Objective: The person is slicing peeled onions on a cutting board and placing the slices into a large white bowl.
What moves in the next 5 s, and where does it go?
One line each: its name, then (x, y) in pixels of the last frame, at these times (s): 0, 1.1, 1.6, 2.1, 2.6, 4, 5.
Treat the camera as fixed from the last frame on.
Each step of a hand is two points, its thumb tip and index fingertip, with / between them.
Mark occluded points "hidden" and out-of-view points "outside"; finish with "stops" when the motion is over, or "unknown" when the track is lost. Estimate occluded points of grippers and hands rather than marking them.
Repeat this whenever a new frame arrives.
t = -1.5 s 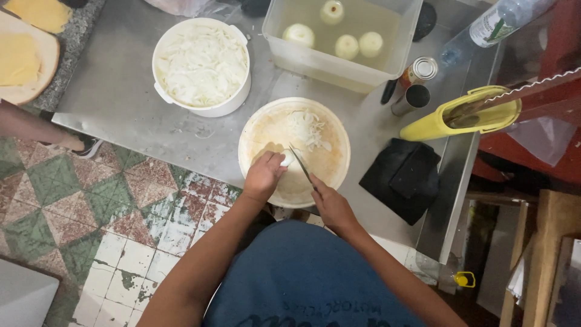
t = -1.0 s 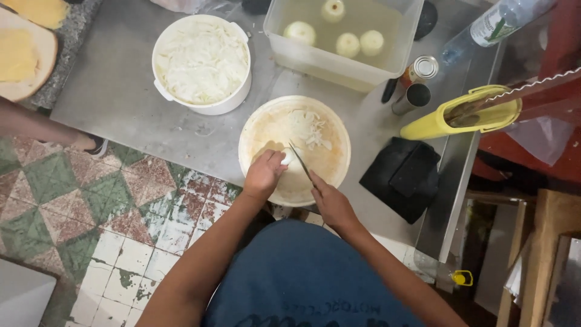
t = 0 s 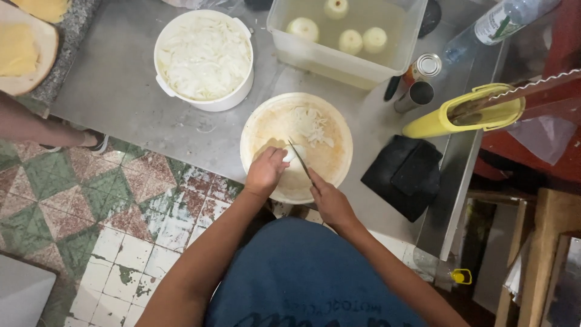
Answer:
right hand: (313, 188)/(310, 167) (312, 192)/(309, 171) (309, 195)/(307, 175) (304, 188)/(303, 167) (303, 187)/(301, 166) (304, 192)/(303, 169) (300, 189)/(299, 169)

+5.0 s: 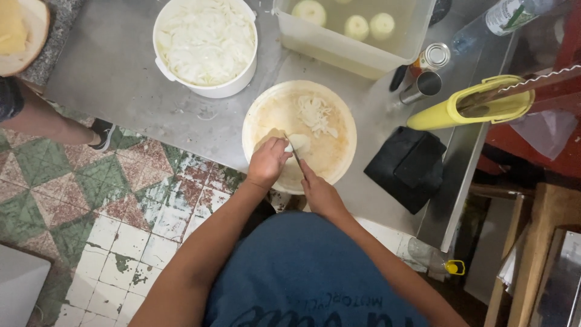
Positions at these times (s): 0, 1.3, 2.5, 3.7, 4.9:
kitchen knife: (298, 159) (309, 148) (307, 158) (303, 160) (301, 157)
left hand: (294, 154)/(287, 144) (300, 154)/(296, 136) (297, 150)/(290, 144) stops
right hand: (303, 180)/(302, 159) (317, 172)/(316, 151) (313, 181)/(310, 160) (310, 182)/(307, 158) (307, 182)/(306, 159)

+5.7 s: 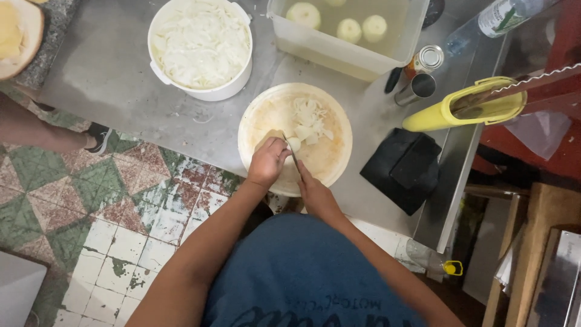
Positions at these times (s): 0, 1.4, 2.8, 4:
kitchen knife: (296, 161) (296, 162) (302, 172) (333, 176)
left hand: (292, 151)/(287, 148) (290, 151)/(286, 145) (286, 154)/(289, 140) (278, 124)/(277, 118)
right hand: (300, 183)/(299, 159) (301, 189)/(300, 164) (308, 194)/(308, 172) (340, 204)/(341, 183)

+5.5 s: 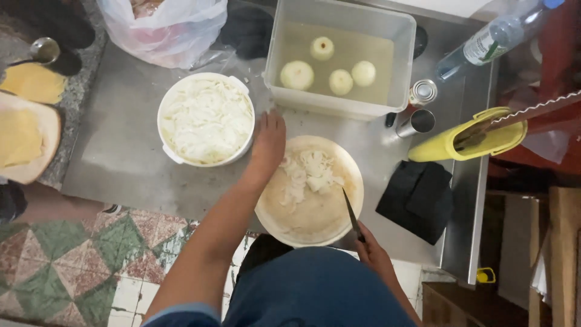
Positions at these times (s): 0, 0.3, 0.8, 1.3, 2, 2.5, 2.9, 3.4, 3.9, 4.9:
kitchen knife: (353, 216) (353, 220) (326, 210) (333, 216) (330, 211) (347, 189) (346, 174) (355, 195) (357, 203) (333, 197)
left hand: (281, 152)/(278, 117) (276, 126)/(279, 124) (285, 162)/(288, 163) (312, 194)/(312, 193) (308, 175)/(305, 180) (323, 190)/(325, 189) (325, 186)/(324, 186) (327, 191)/(325, 190) (313, 182)/(316, 172) (288, 176)/(287, 172)
right hand: (357, 243)/(358, 221) (352, 250)/(359, 229) (327, 236)/(331, 213) (336, 244)/(340, 220) (332, 239)/(336, 215) (352, 210)/(353, 192) (354, 191)/(349, 172) (369, 217)/(362, 197) (373, 224)/(365, 204) (353, 211)/(341, 194)

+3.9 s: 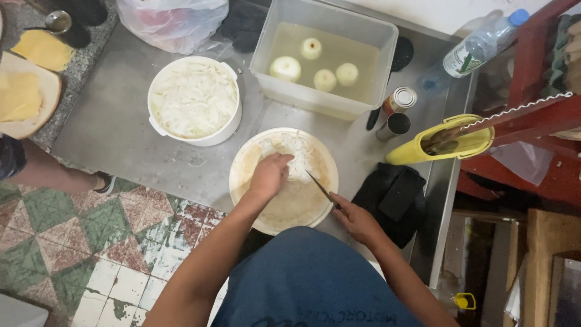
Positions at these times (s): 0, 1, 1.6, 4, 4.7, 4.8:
kitchen knife: (323, 189) (300, 180) (311, 178) (340, 226) (286, 189) (289, 177)
peeled onion: (311, 48) (311, 48) (311, 48) (309, 53) (301, 55) (293, 64)
left hand: (287, 169)/(291, 160) (264, 161)/(264, 158) (274, 159)/(274, 157) (306, 67)/(313, 42) (296, 72)/(300, 37) (289, 83)/(290, 44)
right hand: (335, 210)/(331, 192) (317, 194)/(308, 179) (327, 188)/(321, 176) (335, 251)/(343, 237) (299, 203)/(299, 195) (302, 191)/(302, 184)

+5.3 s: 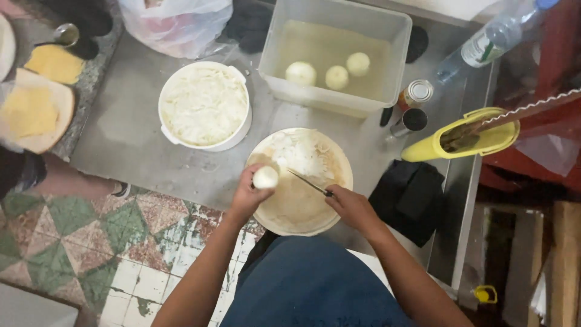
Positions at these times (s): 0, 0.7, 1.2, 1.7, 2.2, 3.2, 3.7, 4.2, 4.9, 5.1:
kitchen knife: (311, 184) (312, 204) (297, 195) (291, 193) (289, 192) (322, 209) (320, 212) (316, 210) (304, 199) (312, 209)
peeled onion: (265, 178) (279, 187) (282, 185) (281, 187) (279, 183) (281, 187) (285, 200) (287, 200) (294, 197) (293, 197)
peeled onion half: hidden hidden hidden hidden (276, 192) (252, 168) stops
left hand: (273, 189)/(261, 165) (275, 195)/(283, 168) (281, 193)/(289, 177) (282, 194)/(290, 176) (279, 204)/(270, 190) (277, 183)/(282, 168) (287, 208)/(286, 191) (291, 205)/(285, 189) (297, 204)/(292, 190) (297, 204)/(292, 190)
right hand: (323, 196)/(324, 189) (326, 222)/(326, 211) (306, 211)/(310, 207) (299, 209)/(302, 196) (302, 210)/(306, 205) (329, 230)/(335, 227) (325, 234)/(329, 220) (322, 231)/(323, 216) (314, 220)/(310, 200) (321, 228)/(316, 207)

